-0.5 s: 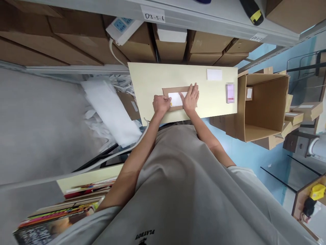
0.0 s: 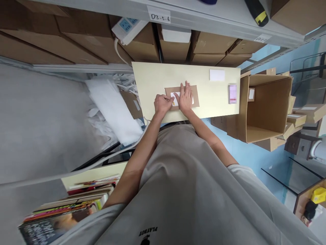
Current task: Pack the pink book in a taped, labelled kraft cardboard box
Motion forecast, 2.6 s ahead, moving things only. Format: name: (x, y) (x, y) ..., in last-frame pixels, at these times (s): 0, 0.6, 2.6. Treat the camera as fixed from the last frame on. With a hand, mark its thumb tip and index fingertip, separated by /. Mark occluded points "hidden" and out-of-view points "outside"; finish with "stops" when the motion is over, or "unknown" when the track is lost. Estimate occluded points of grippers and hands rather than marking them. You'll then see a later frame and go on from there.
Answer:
small labelled kraft cardboard box: (182, 97) (182, 97) (196, 113)
right hand: (171, 91)/(181, 83) (169, 102)/(176, 89) (209, 116)/(214, 111)

